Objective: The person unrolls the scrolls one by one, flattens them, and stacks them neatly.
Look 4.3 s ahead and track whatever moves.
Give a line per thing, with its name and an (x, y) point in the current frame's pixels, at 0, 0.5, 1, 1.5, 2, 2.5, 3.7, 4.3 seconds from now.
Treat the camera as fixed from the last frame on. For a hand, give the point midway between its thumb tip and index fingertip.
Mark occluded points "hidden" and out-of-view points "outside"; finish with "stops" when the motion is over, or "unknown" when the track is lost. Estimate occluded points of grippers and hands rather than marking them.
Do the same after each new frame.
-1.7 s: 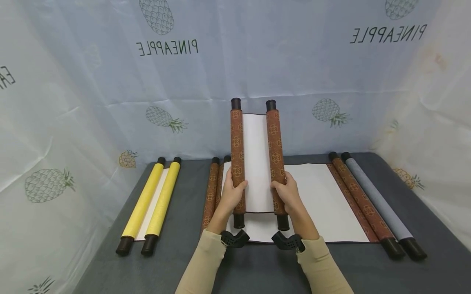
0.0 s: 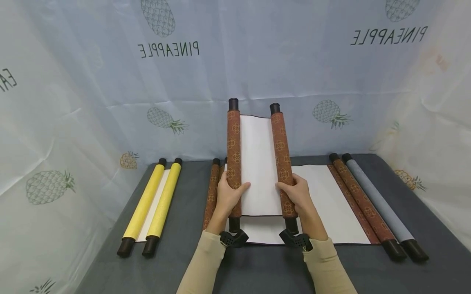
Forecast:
right hand: (281, 180) (282, 180) (286, 179) (287, 179) (292, 178) (293, 177) (294, 177) (298, 177)

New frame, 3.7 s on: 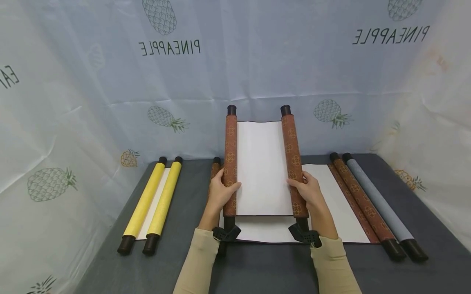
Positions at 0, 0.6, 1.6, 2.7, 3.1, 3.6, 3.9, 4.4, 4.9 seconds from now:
right hand: (294, 177) (298, 176) (297, 178) (301, 177) (302, 176) stops

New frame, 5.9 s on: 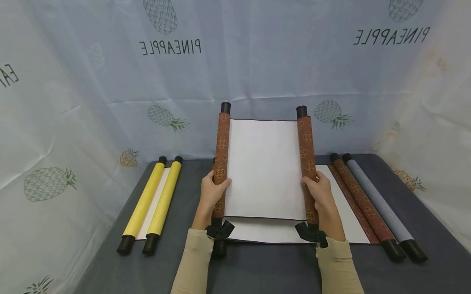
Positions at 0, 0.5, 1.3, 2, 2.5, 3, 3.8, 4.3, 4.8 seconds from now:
left hand: (225, 176) (224, 176) (219, 175) (212, 178) (208, 176) (208, 175) (206, 176) (208, 180) (201, 177)
right hand: (308, 176) (311, 178) (313, 177) (315, 174) (318, 178) (320, 177) (329, 176) (331, 175) (333, 177)

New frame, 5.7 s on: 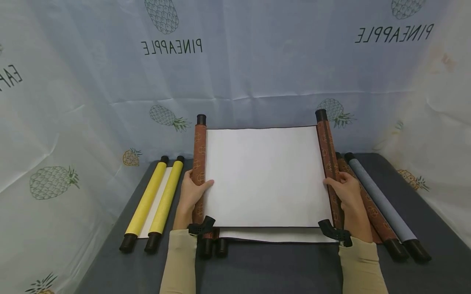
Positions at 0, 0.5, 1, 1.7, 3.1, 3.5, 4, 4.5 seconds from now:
left hand: (201, 175) (200, 178) (197, 175) (193, 176) (188, 175) (193, 177) (188, 176) (186, 174)
right hand: (336, 176) (341, 176) (343, 175) (348, 174) (350, 177) (350, 179) (351, 180) (354, 180)

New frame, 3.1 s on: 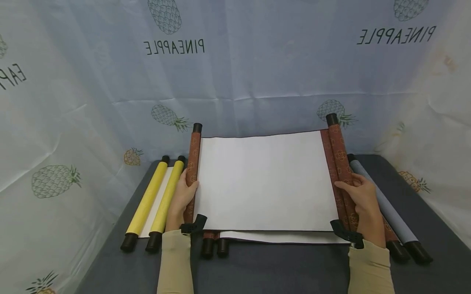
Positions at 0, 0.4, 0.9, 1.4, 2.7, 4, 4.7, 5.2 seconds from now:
brown patterned scroll: (266, 182) (266, 184) (266, 185) (265, 185) (266, 197) stops
left hand: (189, 175) (194, 177) (189, 176) (187, 174) (188, 188) (194, 194) (184, 192) (159, 194)
right hand: (351, 178) (351, 180) (352, 181) (356, 181) (349, 190) (350, 195) (329, 188) (263, 196)

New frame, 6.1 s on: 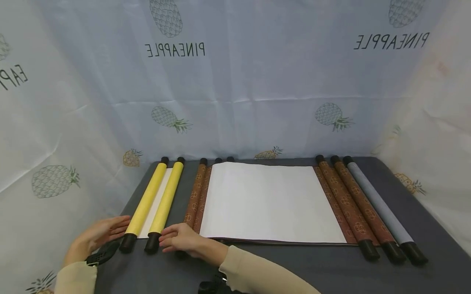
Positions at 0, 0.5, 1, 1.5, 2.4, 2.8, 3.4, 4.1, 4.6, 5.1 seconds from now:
yellow scroll: (157, 201) (161, 200) (164, 198) (169, 193) (193, 175) (213, 166) (238, 156) (255, 158) (266, 163) (267, 163)
right hand: (159, 242) (152, 241) (152, 235) (161, 228) (202, 216) (224, 210) (248, 197) (264, 188) (270, 183) (270, 183)

